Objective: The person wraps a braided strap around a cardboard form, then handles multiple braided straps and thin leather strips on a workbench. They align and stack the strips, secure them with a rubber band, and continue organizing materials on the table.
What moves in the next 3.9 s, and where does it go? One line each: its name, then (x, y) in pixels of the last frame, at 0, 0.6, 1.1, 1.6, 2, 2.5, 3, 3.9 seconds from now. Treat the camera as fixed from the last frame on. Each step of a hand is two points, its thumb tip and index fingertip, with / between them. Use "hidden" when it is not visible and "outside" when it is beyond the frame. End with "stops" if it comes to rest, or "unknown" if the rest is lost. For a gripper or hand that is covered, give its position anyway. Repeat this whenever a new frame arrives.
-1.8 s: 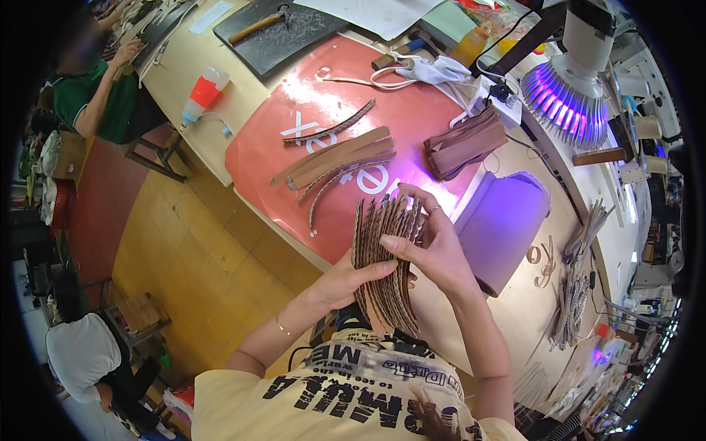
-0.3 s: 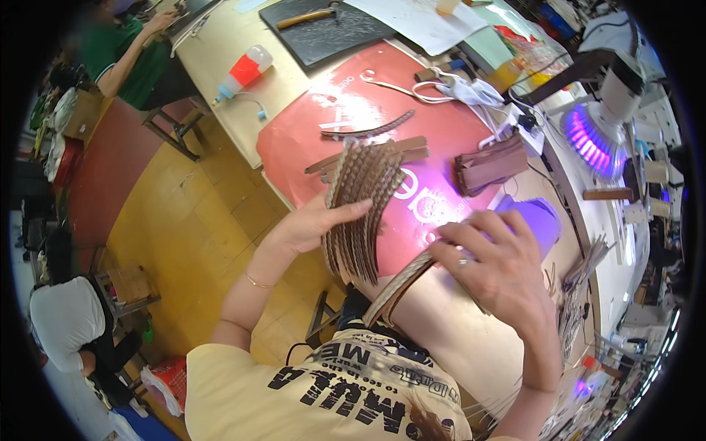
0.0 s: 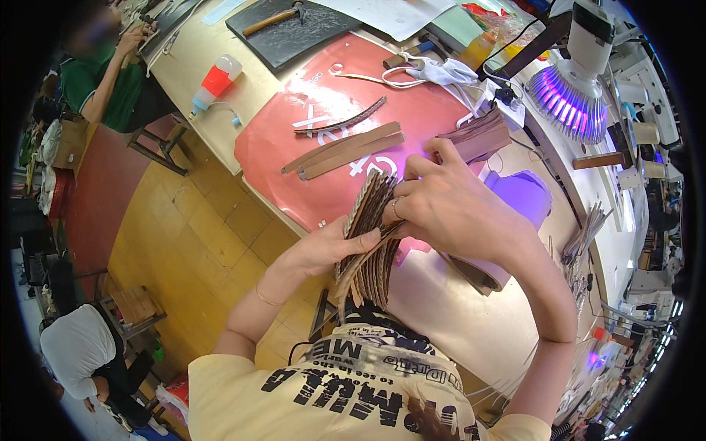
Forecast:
bundle of braided straps: (367, 237) (349, 229) (282, 198) (273, 194) (274, 174) (336, 212) (335, 248) (253, 205)
pair of tan-backed braided straps: (351, 154) (351, 154) (343, 155) (349, 166) (339, 170) (309, 257) hidden hidden
left hand: (379, 233)/(394, 219) (351, 231)/(364, 218) (284, 194)/(298, 180) (270, 188)/(286, 174) (278, 173)/(285, 156) (330, 217)/(352, 178) (341, 259)/(357, 237) (250, 207)/(262, 183)
right hand: (404, 224)/(404, 219) (397, 181)/(391, 148) (382, 129)/(387, 120) (392, 149)/(392, 143) (406, 171)/(388, 161) (390, 245)/(359, 239) (373, 206)/(357, 184) (378, 129)/(373, 117)

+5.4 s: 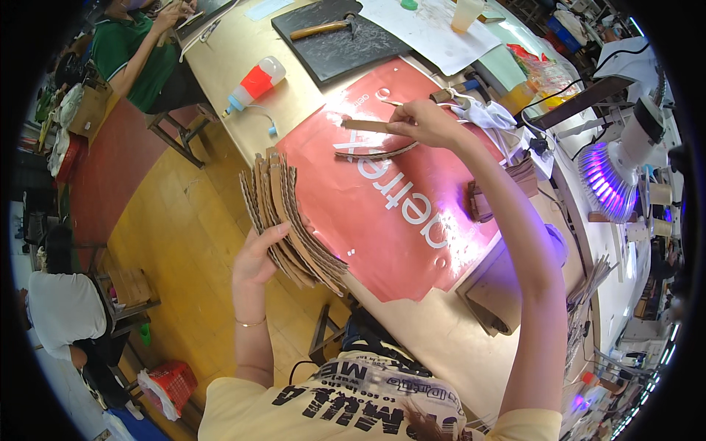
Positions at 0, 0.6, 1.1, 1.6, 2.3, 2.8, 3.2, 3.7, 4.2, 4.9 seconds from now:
bundle of braided straps: (285, 224) (289, 223) (285, 222) (292, 220) (307, 217) (345, 224) (382, 242) (397, 251) (398, 245) (403, 259)
tan-backed braided strap: (381, 127) (377, 137) (374, 162) (370, 147) (377, 159) (344, 212) hidden hidden hidden hidden
tan-backed braided strap: (377, 154) (386, 167) (382, 168) (374, 153) (381, 170) (349, 220) hidden hidden hidden hidden
left hand: (282, 225)/(293, 206) (288, 222)/(298, 206) (284, 221)/(294, 205) (291, 219)/(302, 204) (303, 216)/(314, 194) (360, 239)/(360, 220) (378, 245)/(378, 225) (386, 234)/(390, 214) (400, 242)/(404, 228) (403, 266)/(412, 239)
right hand: (389, 133)/(394, 134) (388, 147)/(394, 139) (389, 157)/(385, 154) (386, 153)/(388, 147) (376, 162)/(377, 163) (366, 236)/(368, 231) (393, 248)/(396, 237) (508, 201)/(506, 199) (502, 205)/(502, 206) (472, 255)/(453, 235)

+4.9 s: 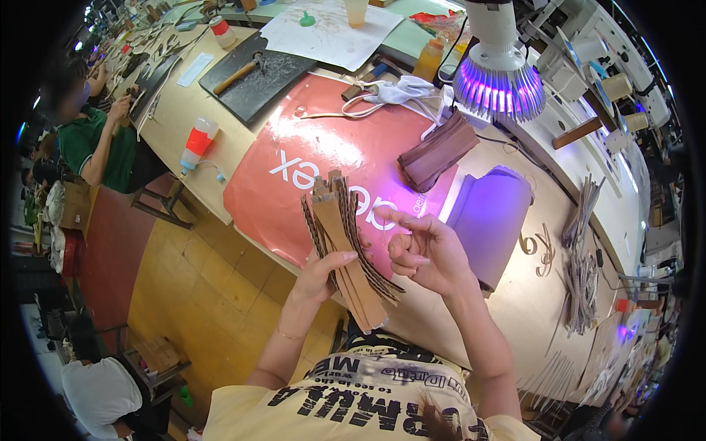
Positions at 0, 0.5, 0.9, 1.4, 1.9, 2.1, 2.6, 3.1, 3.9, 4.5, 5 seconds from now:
bundle of braided straps: (345, 248) (378, 262) (412, 283) (334, 227) (349, 241) (361, 247) (310, 196) (286, 111) (290, 106) stops
yellow rubber band: hidden (402, 277) (378, 272) (339, 232) (342, 243) (354, 247) hidden hidden hidden hidden hidden
left hand: (350, 255)/(356, 229) (384, 285)/(396, 244) (395, 297)/(399, 271) (337, 235)/(337, 212) (354, 254)/(363, 221) (361, 255)/(372, 223) (320, 190)/(321, 179) (302, 103)/(295, 106) (356, 282)/(361, 252) (357, 263)/(352, 239) (404, 298)/(408, 279)
right hand: (409, 224)/(385, 212) (379, 284)/(387, 198) (372, 242)/(352, 211) (395, 248)/(391, 242) (398, 245)/(403, 239) (380, 253)/(385, 242) (397, 247)/(402, 238) (471, 280)/(474, 277) (490, 339)/(494, 339) (490, 346)/(497, 344) (504, 383)/(510, 385)

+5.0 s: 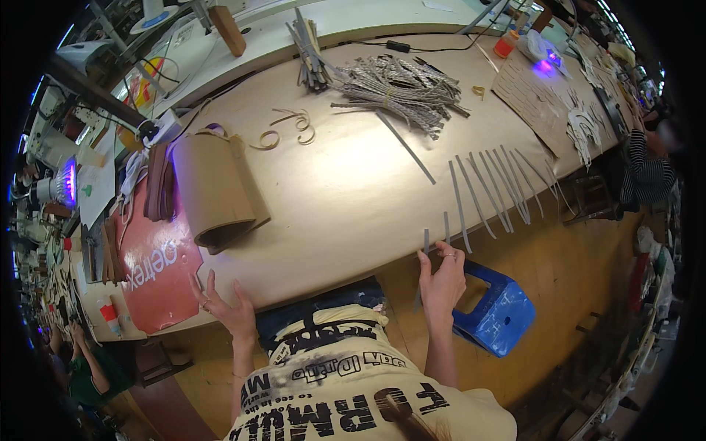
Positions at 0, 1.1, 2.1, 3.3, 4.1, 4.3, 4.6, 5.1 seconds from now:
curly thin leather scraps: (285, 129) (285, 129) (264, 154) hidden hidden hidden hidden hidden
left hand: (231, 284)/(207, 273) (204, 215)/(163, 195) (242, 254)/(198, 215) unknown
right hand: (425, 252)/(441, 244) (426, 81)/(429, 80) (277, 131)/(266, 146) (136, 292)/(118, 189) (125, 234)/(131, 132) (138, 210)/(150, 122) (153, 205)/(160, 124) (206, 131)/(211, 75)

